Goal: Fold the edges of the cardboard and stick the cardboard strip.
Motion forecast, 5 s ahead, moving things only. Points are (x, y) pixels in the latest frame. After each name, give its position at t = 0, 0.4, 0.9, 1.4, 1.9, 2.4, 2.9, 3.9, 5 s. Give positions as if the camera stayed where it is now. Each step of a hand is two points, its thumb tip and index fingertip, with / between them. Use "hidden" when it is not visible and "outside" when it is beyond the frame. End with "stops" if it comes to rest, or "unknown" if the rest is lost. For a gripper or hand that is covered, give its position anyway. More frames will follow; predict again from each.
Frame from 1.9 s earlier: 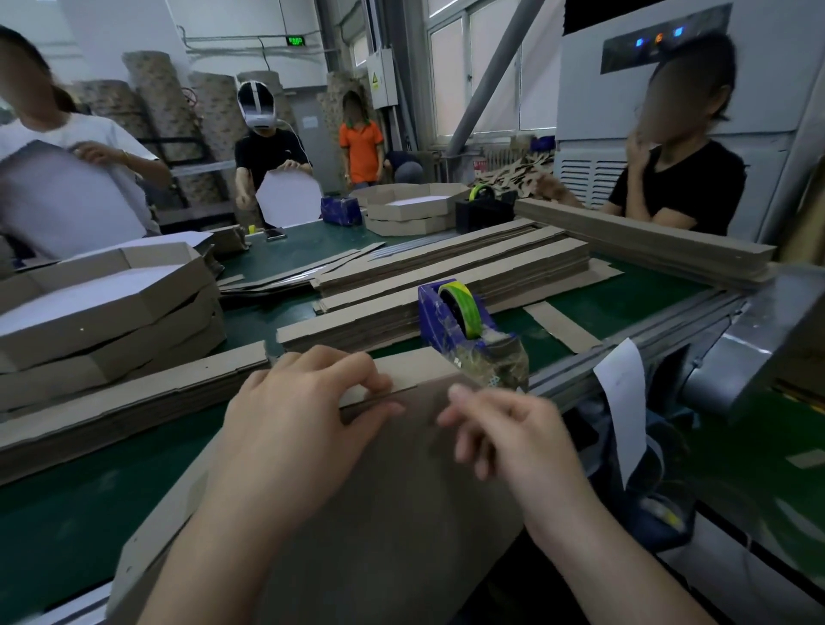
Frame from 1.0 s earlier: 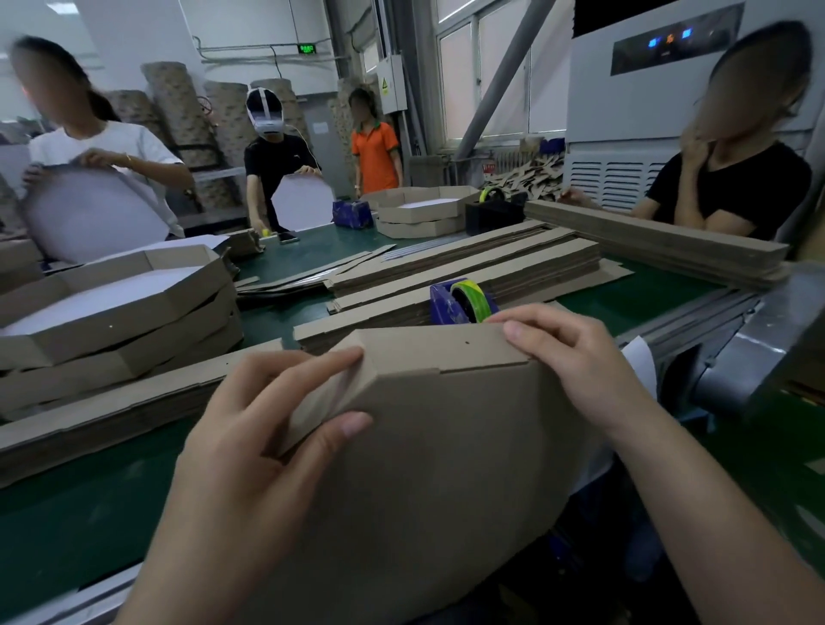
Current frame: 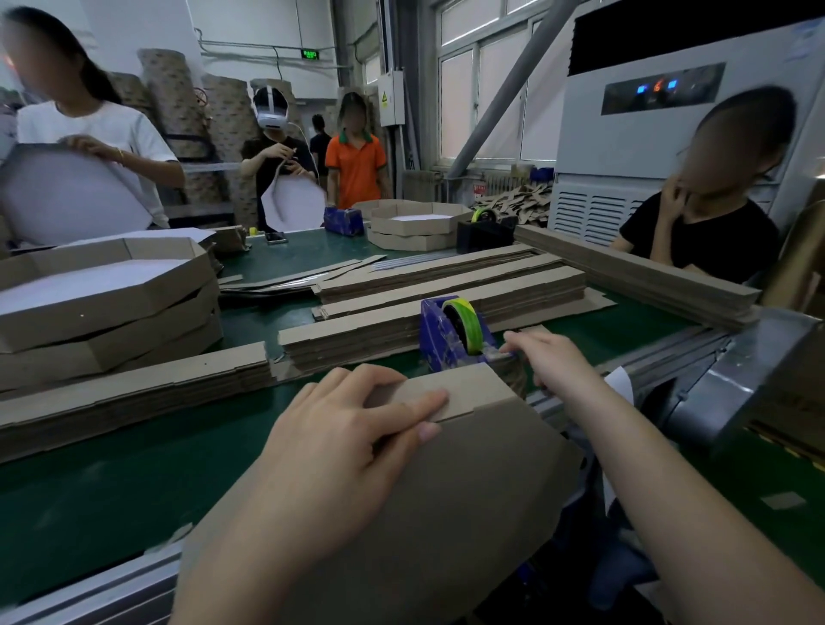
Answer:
octagonal cardboard tray: (406, 509) (399, 506) (404, 506) (402, 504) (408, 504) (398, 500) (387, 487) (358, 443) (376, 485)
creased cardboard strip: (445, 295) (445, 295) (445, 295) (445, 295) (445, 295) (445, 295) (445, 295) (447, 299) (502, 179)
piece of clear tape: hidden (495, 351) (533, 383) (446, 407) (449, 411) (443, 420) hidden hidden hidden
left hand: (431, 420)/(453, 392) (426, 418)/(443, 392) (432, 420)/(442, 400) (426, 414)/(436, 402) (428, 418)/(453, 392) (456, 386)/(432, 403) (429, 413)/(415, 404) (399, 396)/(380, 335) (394, 453)/(390, 384)
right hand: (505, 331)/(498, 355) (493, 337)/(498, 346) (539, 380)/(560, 404) (454, 404)/(445, 426) (452, 405)/(447, 447) (431, 421)/(422, 438) (474, 365)/(467, 425) (365, 331)/(361, 312) (437, 219)/(427, 175)

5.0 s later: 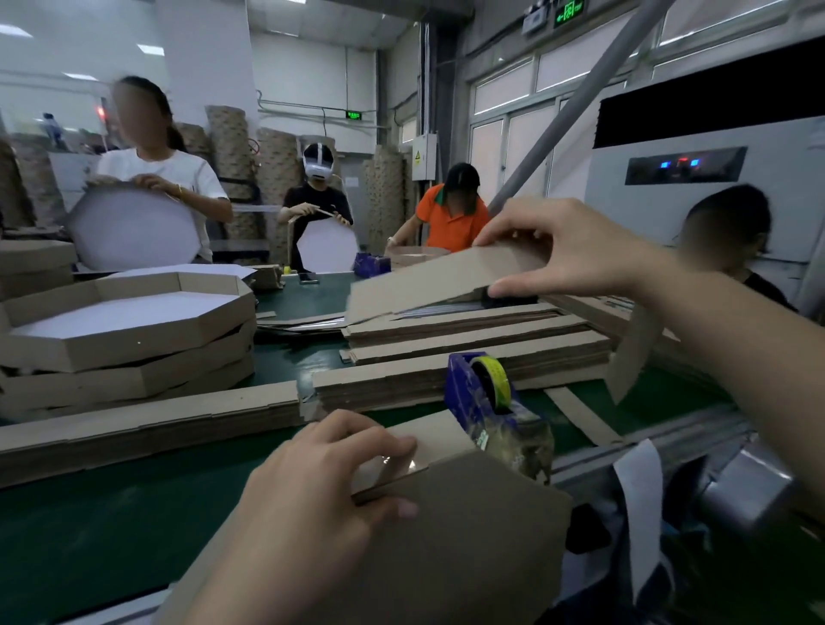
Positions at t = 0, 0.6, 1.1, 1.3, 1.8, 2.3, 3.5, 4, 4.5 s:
octagonal cardboard tray: (412, 541) (443, 556) (424, 548) (423, 543) (429, 556) (429, 564) (434, 541) stops
creased cardboard strip: (541, 255) (573, 391) (537, 421) (533, 420) (535, 418) (534, 428) (516, 446) (510, 445) (509, 443)
left hand: (431, 510)/(432, 441) (379, 541)/(377, 466) (346, 550)/(349, 488) (348, 544)/(348, 486) (352, 543)/(350, 479) (366, 538)/(349, 491) (409, 468)/(411, 423) (377, 447)/(378, 461) (375, 474)/(391, 456)
right hand: (483, 290)/(474, 248) (551, 414)/(505, 381) (527, 436)/(485, 405) (525, 436)/(483, 406) (532, 442)/(494, 402) (538, 434)/(491, 413) (474, 464)/(434, 410) (475, 472)/(437, 404) (475, 472)/(438, 403)

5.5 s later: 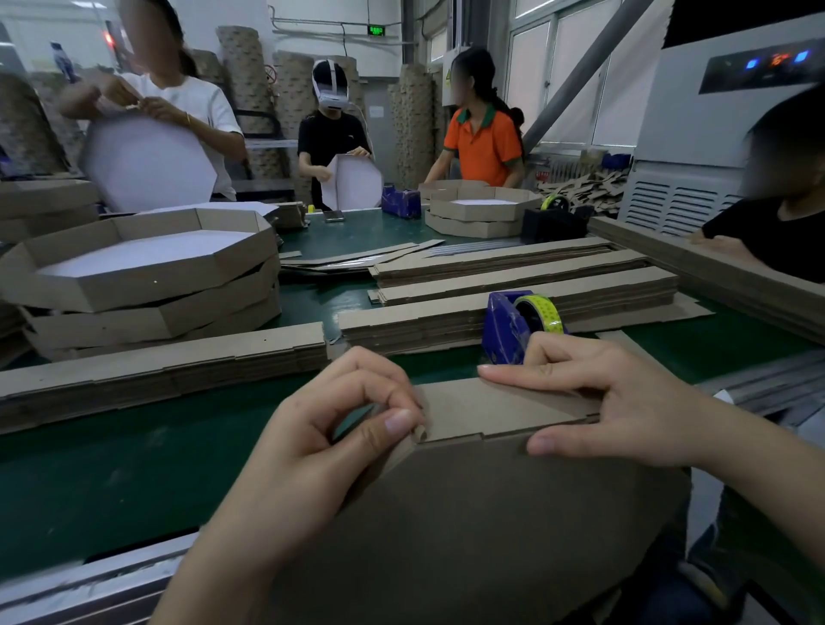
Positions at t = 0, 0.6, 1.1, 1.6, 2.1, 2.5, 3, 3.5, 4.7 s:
left hand: (418, 411)/(420, 430) (433, 394)/(376, 448) (423, 408)/(400, 449) (406, 377)/(370, 429) (367, 379)/(329, 425) (286, 401)/(302, 391) (518, 444)/(538, 396) (496, 437)/(520, 397) (504, 420)/(521, 383)
right hand: (527, 435)/(478, 350) (524, 433)/(477, 347) (526, 439)/(476, 350) (523, 445)/(471, 358) (533, 451)/(481, 357) (519, 444)/(468, 355) (515, 461)/(466, 356) (553, 376)/(507, 373) (595, 355)/(599, 359)

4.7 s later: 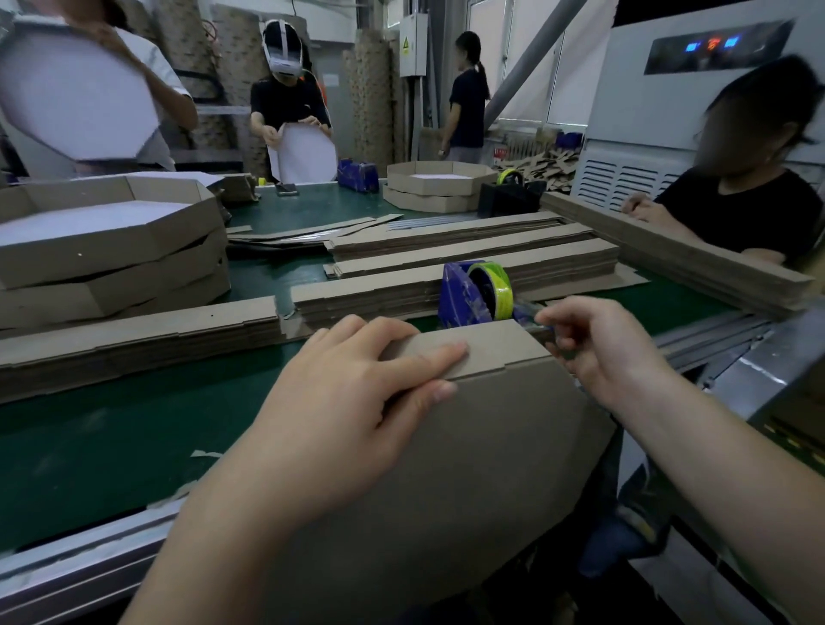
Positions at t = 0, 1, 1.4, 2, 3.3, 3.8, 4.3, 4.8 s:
creased cardboard strip: (518, 343) (523, 341) (536, 347) (548, 350) (542, 358) (535, 347) (537, 355) (491, 374)
piece of clear tape: (528, 318) (475, 361) (483, 383) (504, 390) (502, 403) (490, 417) hidden hidden
left hand: (447, 374)/(466, 342) (450, 374)/(460, 363) (469, 388)/(465, 373) (479, 393)/(503, 368) (532, 378)/(487, 389) (510, 376)/(473, 392) (499, 429)/(482, 385) (454, 463)/(421, 348)
right hand: (539, 317)/(543, 320) (487, 376)/(464, 391) (486, 373)/(487, 411) (499, 376)/(495, 416) (484, 451)/(477, 443) (488, 468)/(509, 492) (513, 327)/(491, 317) (522, 341)/(497, 338)

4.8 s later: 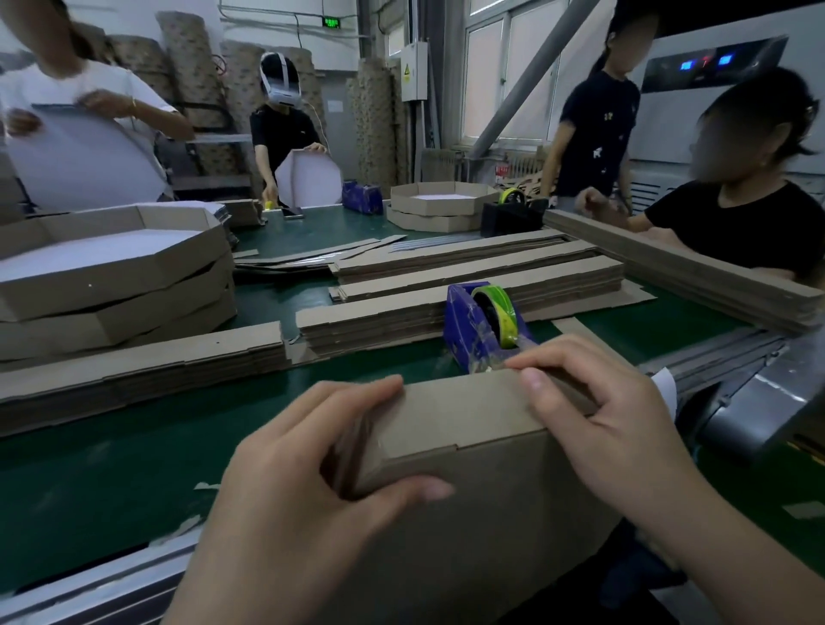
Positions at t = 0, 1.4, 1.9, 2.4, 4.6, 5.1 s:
octagonal cardboard tray: (445, 515) (405, 480) (410, 480) (409, 480) (408, 490) (409, 489)
creased cardboard strip: (496, 406) (478, 377) (482, 379) (478, 378) (497, 384) (498, 384)
piece of clear tape: hidden (524, 345) (529, 348) (541, 356) (446, 398) (441, 399)
left hand: (460, 505)/(424, 380) (457, 443)/(403, 340) (462, 443)/(405, 337) (459, 439)/(403, 337) (452, 442)/(414, 426) (454, 439)/(417, 426)
right hand: (528, 370)/(502, 366) (526, 338)/(532, 349) (538, 345)/(526, 344) (567, 364)/(566, 368) (428, 423)/(460, 401) (425, 404)/(492, 403)

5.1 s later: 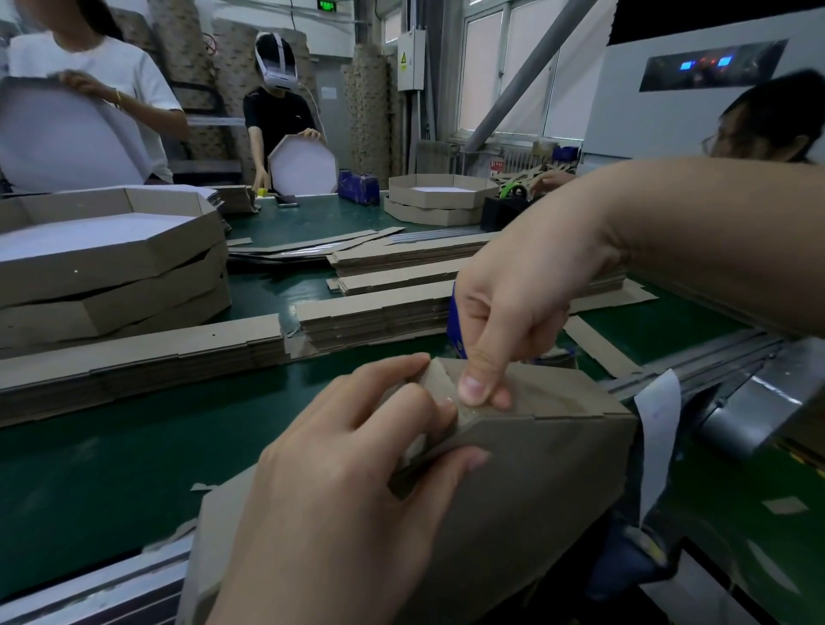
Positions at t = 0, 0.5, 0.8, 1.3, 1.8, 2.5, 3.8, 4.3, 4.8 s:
octagonal cardboard tray: (438, 503) (425, 497) (413, 495) (415, 492) (414, 494) (422, 490) (435, 495) (437, 499) (425, 503)
creased cardboard strip: (535, 390) (511, 381) (499, 375) (502, 376) (496, 374) (511, 375) (526, 388) (529, 390) (513, 393)
piece of clear tape: (467, 403) (447, 394) hidden hidden hidden hidden hidden hidden hidden
piece of clear tape: hidden hidden hidden (540, 341) (564, 346) (531, 288) (439, 364) (440, 373) (444, 373)
left hand: (487, 448)/(445, 433) (473, 439)/(455, 400) (445, 424)/(443, 366) (465, 434)/(415, 427) (457, 438)/(404, 427) (479, 447)/(421, 393) (493, 459)/(447, 383) (481, 449)/(438, 382) (454, 458)/(441, 365)
right hand: (449, 409)/(515, 407) (459, 387)/(541, 391) (502, 263)/(530, 293) (544, 341)/(540, 352) (581, 342)/(598, 352) (534, 290)/(557, 310) (441, 361)/(459, 370) (443, 374)/(491, 378) (476, 377)/(463, 379)

